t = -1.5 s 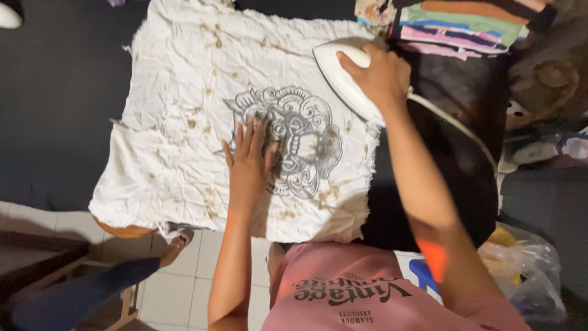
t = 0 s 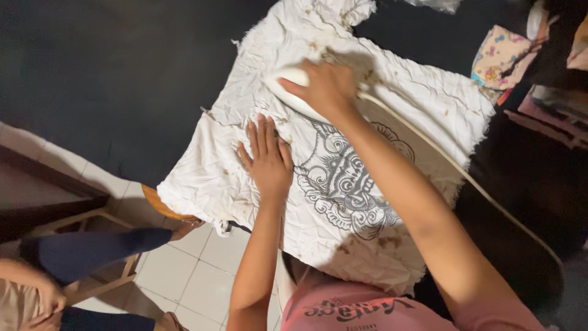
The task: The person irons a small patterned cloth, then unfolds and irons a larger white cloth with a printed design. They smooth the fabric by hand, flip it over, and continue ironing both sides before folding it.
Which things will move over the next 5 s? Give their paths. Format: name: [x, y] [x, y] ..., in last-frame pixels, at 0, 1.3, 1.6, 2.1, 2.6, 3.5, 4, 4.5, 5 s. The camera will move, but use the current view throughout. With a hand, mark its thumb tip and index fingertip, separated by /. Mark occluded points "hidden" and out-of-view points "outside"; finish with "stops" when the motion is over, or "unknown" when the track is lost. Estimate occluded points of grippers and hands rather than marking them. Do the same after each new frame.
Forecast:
white corded iron: [308, 94] [311, 84] [304, 76] [464, 130] [438, 110] [354, 82] [335, 73] [462, 150] [311, 109]
right hand: [279, 81]/[294, 68] [285, 68]/[311, 56] [282, 65]/[303, 49] [460, 106]/[476, 121] [430, 85]/[453, 90] [332, 68]/[354, 56] [312, 57]/[332, 45] [452, 139]/[475, 139] [284, 101]/[309, 86]

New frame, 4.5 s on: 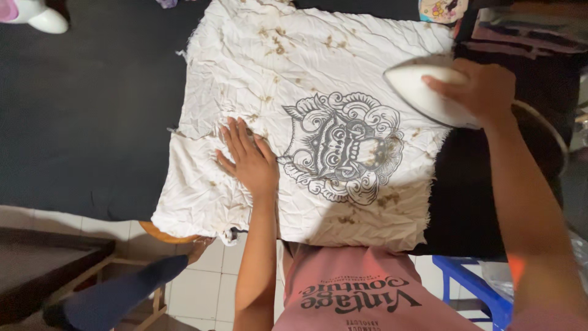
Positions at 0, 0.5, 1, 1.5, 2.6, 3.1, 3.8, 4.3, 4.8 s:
white corded iron: [436, 92] [279, 97] [414, 137] [334, 136] [426, 181] [358, 160] [243, 149] [383, 161] [366, 154]
left hand: [256, 137]/[238, 119] [254, 134]/[234, 116] [250, 136]/[233, 117] [254, 133]/[236, 115] [246, 141]/[219, 116] [214, 153]/[202, 136] [202, 174]/[176, 150] [305, 204]/[317, 189] [385, 245]/[394, 238]
right hand: [423, 84]/[445, 77] [250, 97]/[271, 75] [399, 130]/[421, 124] [320, 141]/[334, 115] [412, 167]/[433, 164] [336, 157]/[357, 145] [214, 157]/[231, 131] [368, 151]/[391, 141] [347, 152]/[366, 129]

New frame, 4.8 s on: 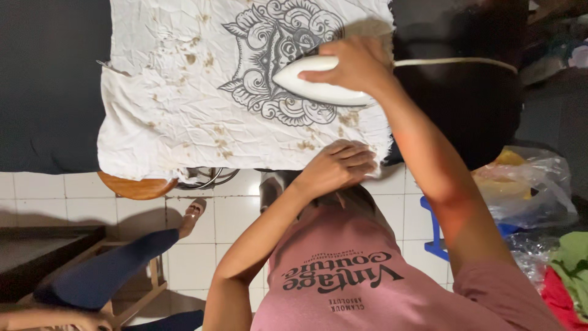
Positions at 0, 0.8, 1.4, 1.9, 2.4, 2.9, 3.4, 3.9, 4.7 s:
white corded iron: [326, 81] [335, 97] [178, 95] [343, 134] [294, 100] [370, 67] [271, 24] outside outside
left hand: [359, 176]/[368, 168] [164, 132]/[150, 113] [133, 130]/[110, 109] [207, 96]/[198, 72] [223, 75]/[216, 42] [234, 45]/[218, 19] [231, 54]/[210, 29] [235, 64]/[213, 40] [243, 68]/[223, 46]
right hand: [305, 80]/[324, 55] [319, 99]/[338, 83] [140, 102]/[156, 74] [326, 139]/[347, 118] [271, 102]/[296, 87] [349, 49]/[371, 48] [247, 26]/outside outside outside

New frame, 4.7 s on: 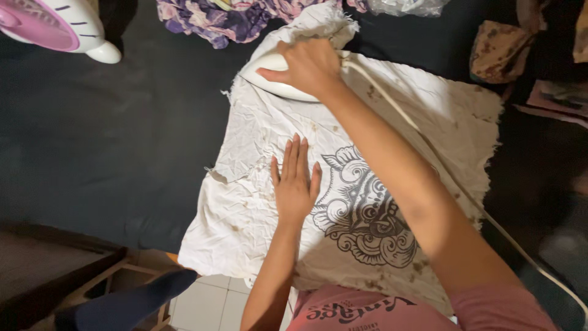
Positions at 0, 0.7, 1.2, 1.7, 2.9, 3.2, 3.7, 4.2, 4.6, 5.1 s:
white corded iron: [287, 76] [445, 120] [343, 122] [512, 165] outside outside outside outside outside outside
left hand: [316, 165]/[302, 142] [306, 159]/[293, 135] [301, 155]/[288, 131] [385, 174]/[388, 148] [443, 157]/[434, 128] [446, 157]/[436, 127] [451, 159]/[442, 128] [462, 160]/[454, 128] [387, 109]/[395, 84] [300, 79]/[311, 31]
right hand: [259, 74]/[287, 52] [422, 101]/[445, 98] [312, 109]/[331, 88] [484, 120]/[511, 127] [544, 137]/[558, 127] [553, 132]/[573, 128] [534, 133]/outside [528, 134]/outside [442, 137]/[469, 113] [420, 90]/[428, 66]

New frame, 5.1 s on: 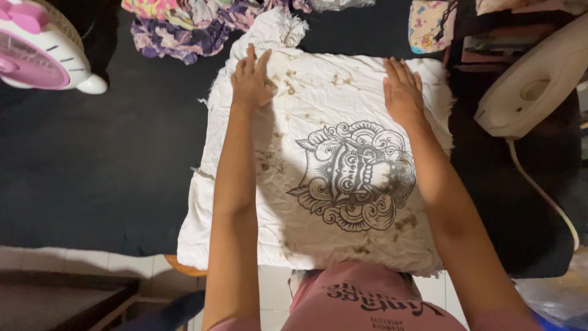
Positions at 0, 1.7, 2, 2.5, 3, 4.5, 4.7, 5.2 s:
white printed fringed shirt: [322, 161] outside [340, 66] [341, 88] [344, 131] [342, 130] stops
left hand: [273, 85]/[274, 40] outside [283, 136]/[278, 88] [258, 145]/[254, 126] [254, 196]/[259, 182] [221, 50]/[218, 59] [225, 56]/[221, 62] [230, 81]/[225, 84]
right hand: [382, 75]/[384, 52] outside [392, 123]/[399, 79] [407, 147]/[405, 129] [435, 197]/[421, 173] [399, 28]/[410, 6] [351, 56]/[353, 40] [341, 67]/[354, 38]

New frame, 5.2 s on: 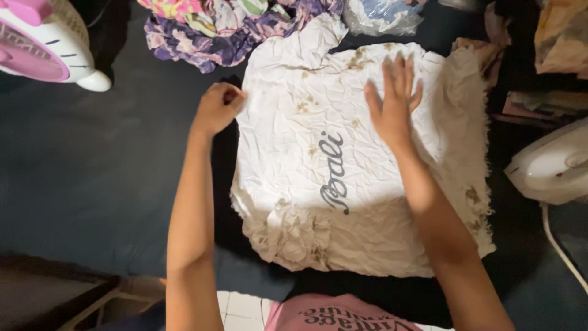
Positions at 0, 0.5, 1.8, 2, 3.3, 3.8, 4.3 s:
white printed fringed shirt: [360, 158] [361, 149] [367, 139] [365, 134] [367, 130] [359, 123] [349, 122]
left hand: [244, 89]/[238, 90] [239, 85]/[230, 87] [253, 200]/[245, 190] [252, 201]/[252, 194] [228, 199]/[221, 183] [314, 186]/[325, 171] [300, 167]/[303, 162]
right hand: [363, 89]/[381, 61] [311, 164]/[315, 133] [316, 143]/[322, 128] [296, 146]/[303, 121] [277, 130]/[281, 103] [357, 183]/[358, 172] [421, 215]/[426, 197]

